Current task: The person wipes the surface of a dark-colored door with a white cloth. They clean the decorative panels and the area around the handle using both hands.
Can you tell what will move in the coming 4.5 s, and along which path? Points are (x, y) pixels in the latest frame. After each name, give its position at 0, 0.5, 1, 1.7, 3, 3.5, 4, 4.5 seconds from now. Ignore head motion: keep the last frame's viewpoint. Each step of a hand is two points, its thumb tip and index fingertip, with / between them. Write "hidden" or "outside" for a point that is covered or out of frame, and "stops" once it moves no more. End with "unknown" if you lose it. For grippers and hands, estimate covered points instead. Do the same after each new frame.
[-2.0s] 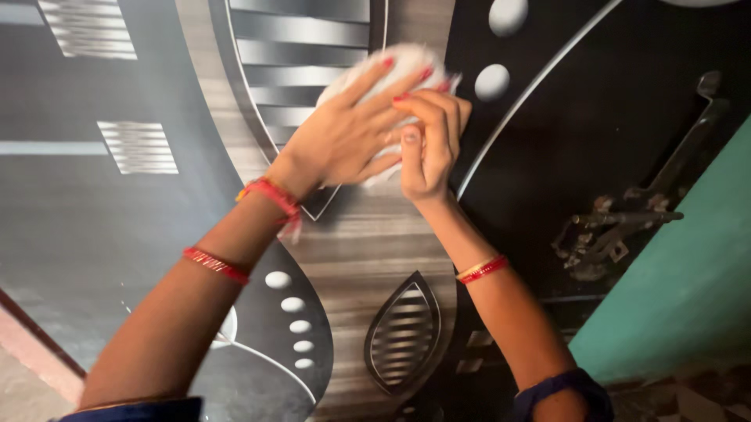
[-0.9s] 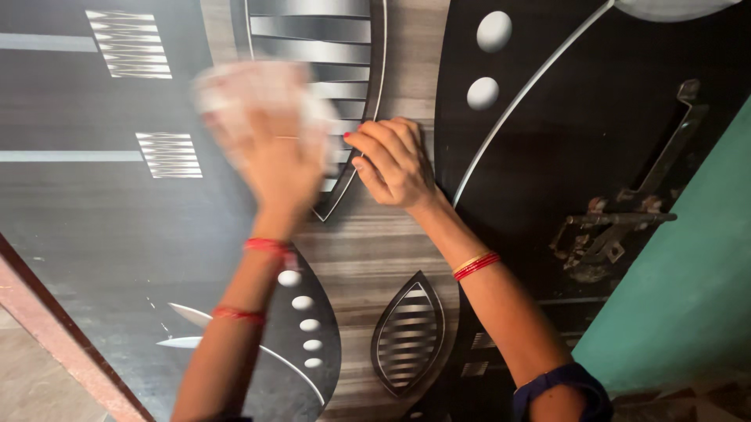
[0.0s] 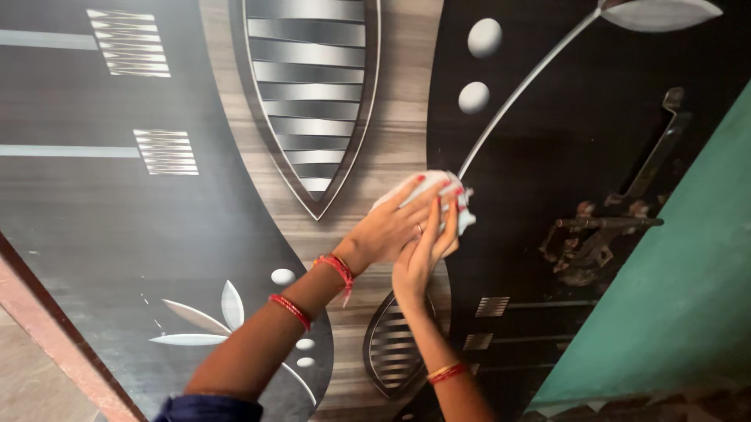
white cloth: (428, 209) (296, 121) (222, 148) (334, 46) (631, 43) (431, 31) (262, 17) (146, 64)
left hand: (421, 239)/(447, 198) (336, 146)/(300, 102) (285, 160)/(254, 127) (362, 86)/(351, 22) (620, 89)/(651, 27) (451, 66)/outside (309, 49)/outside (224, 108)/(174, 65)
right hand: (420, 243)/(435, 202) (309, 165)/(281, 128) (253, 173)/(201, 146) (346, 89)/(317, 41) (601, 80)/(638, 22) (429, 71)/(415, 1) unknown

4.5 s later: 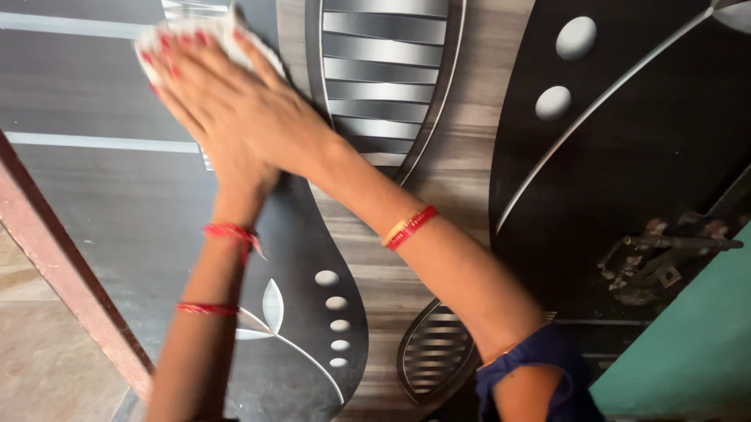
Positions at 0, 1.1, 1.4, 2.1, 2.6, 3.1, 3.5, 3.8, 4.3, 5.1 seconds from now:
white cloth: (211, 61) (490, 230) (402, 149) (377, 259) (370, 34) (292, 112) (242, 162) (341, 217) (497, 166) (522, 92)
left hand: (282, 108)/(236, 63) (482, 248)/(523, 224) (404, 186)/(409, 141) (387, 279)/(383, 245) (391, 81)/(388, 13) (273, 7)/outside (292, 172)/(244, 144) (374, 230)/(344, 194) (499, 208)/(507, 153) (433, 189)/(452, 141)
right hand: (218, 113)/(170, 68) (453, 234)/(502, 223) (383, 174)/(394, 141) (374, 282)/(363, 263) (371, 75)/(358, 34) (236, 20)/outside (250, 198)/(211, 170) (356, 242)/(325, 216) (498, 192)/(493, 151) (486, 115)/(470, 73)

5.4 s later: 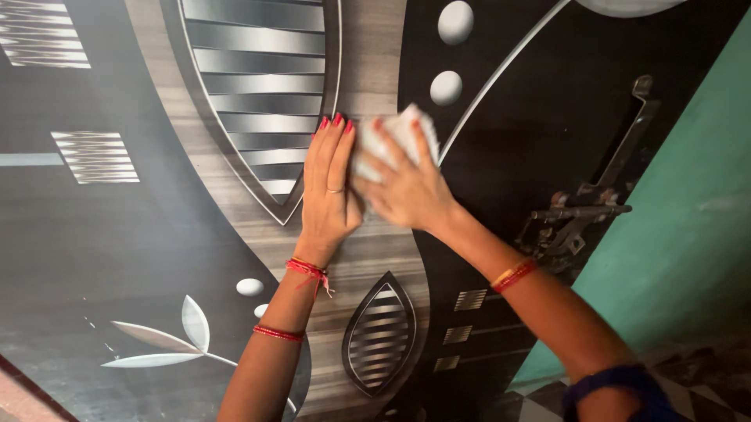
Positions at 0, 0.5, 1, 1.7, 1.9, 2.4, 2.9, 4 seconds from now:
white cloth: (394, 155) (413, 152) (477, 209) (344, 161) (312, 74) (211, 65) (319, 145) (180, 121)
left hand: (343, 176)/(349, 127) (347, 178)/(353, 130) (349, 196)/(361, 155) (280, 189)/(271, 148) (255, 195)/(237, 158) (232, 194)/(195, 162) (235, 195)/(202, 161) (208, 178)/(162, 136)
right hand: (364, 192)/(353, 176) (388, 178)/(370, 146) (451, 204)/(484, 176) (321, 189)/(297, 153) (284, 106)/(259, 52) (207, 100)/(154, 57) (309, 177)/(273, 152) (179, 161)/(128, 103)

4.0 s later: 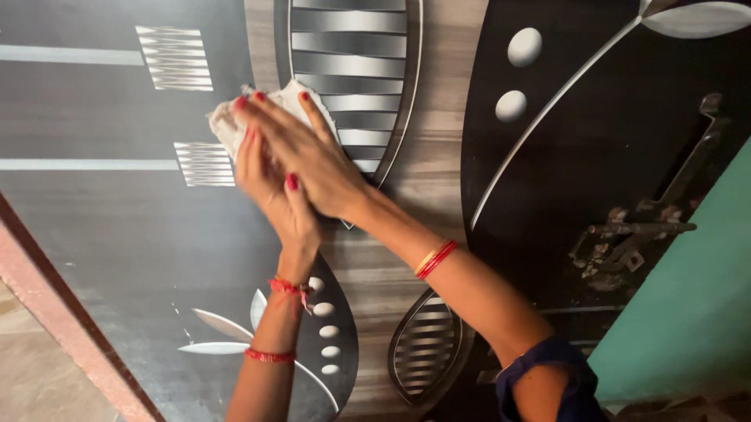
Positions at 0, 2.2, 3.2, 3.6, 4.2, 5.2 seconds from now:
white cloth: (272, 129) (474, 24) (422, 143) (450, 162) (504, 156) (554, 48)
left hand: (292, 181)/(256, 143) (506, 31)/(457, 31) (465, 181)/(467, 136) (455, 184)/(436, 142) (455, 197)/(470, 157) (462, 206)/(468, 168)
right hand: (267, 164)/(235, 113) (537, 141)/(539, 111) (490, 163)/(489, 137) (446, 188)/(439, 161) (470, 184)/(467, 138) (525, 35)/outside

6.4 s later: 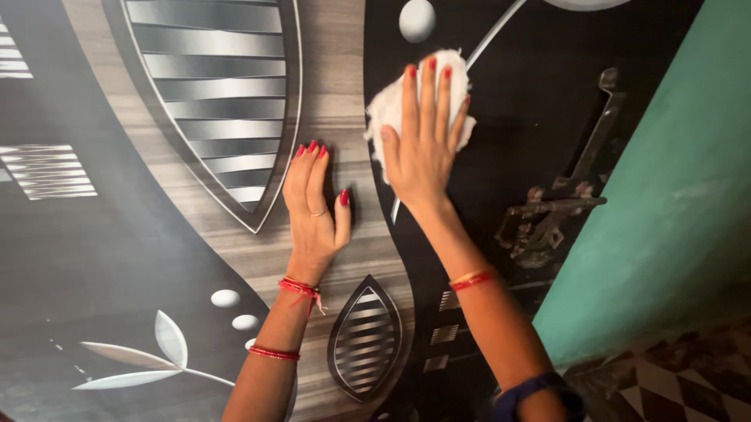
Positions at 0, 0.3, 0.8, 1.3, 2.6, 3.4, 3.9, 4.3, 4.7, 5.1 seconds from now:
white cloth: (420, 115) (352, 162) (261, 140) (288, 180) (344, 168) (395, 192) (356, 125) (488, 56) (403, 163) (405, 141)
left hand: (341, 194)/(324, 153) (350, 205)/(355, 170) (313, 168)/(300, 115) (336, 217)/(326, 175) (344, 192)/(321, 169) (346, 199)/(339, 171) (347, 198)/(335, 172) (348, 198)/(339, 170) (355, 203)/(348, 172) (364, 201)/(358, 172)
right hand: (381, 133)/(403, 80) (340, 192)/(332, 151) (368, 180)/(356, 154) (351, 195)/(339, 172) (327, 201)/(318, 163) (354, 224)/(350, 180) (341, 172)/(313, 127) (440, 73)/(467, 13) (387, 204)/(362, 179) (388, 184)/(370, 146)

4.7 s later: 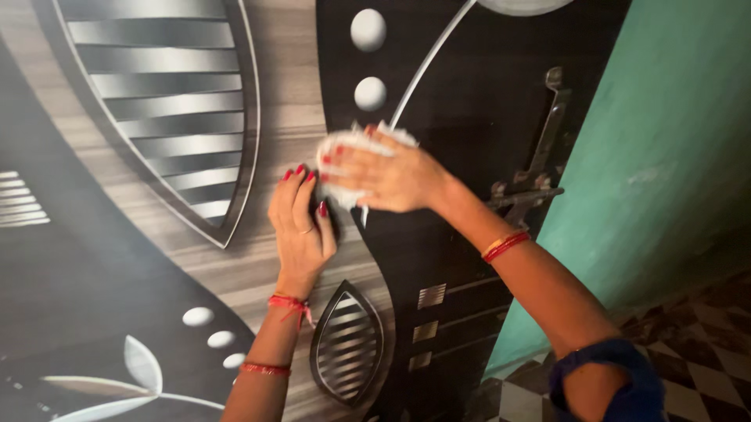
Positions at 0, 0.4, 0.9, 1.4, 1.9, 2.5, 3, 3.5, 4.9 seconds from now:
white cloth: (364, 164) (363, 142) (355, 109) (403, 84) (494, 125) (359, 76) (421, 221) hidden (552, 108)
left hand: (321, 207)/(310, 177) (329, 204)/(320, 176) (339, 197)/(336, 167) (440, 121)/(428, 60) (498, 160)/(514, 118) (409, 105)/(405, 45) (438, 244)/(448, 206) unknown
right hand: (353, 205)/(324, 183) (352, 186)/(329, 149) (328, 142)/(329, 91) (448, 128)/(439, 88) (514, 130)/(507, 109) (473, 183)/(461, 169) (459, 210)/(445, 194) (457, 203)/(443, 191) (516, 112)/(562, 91)

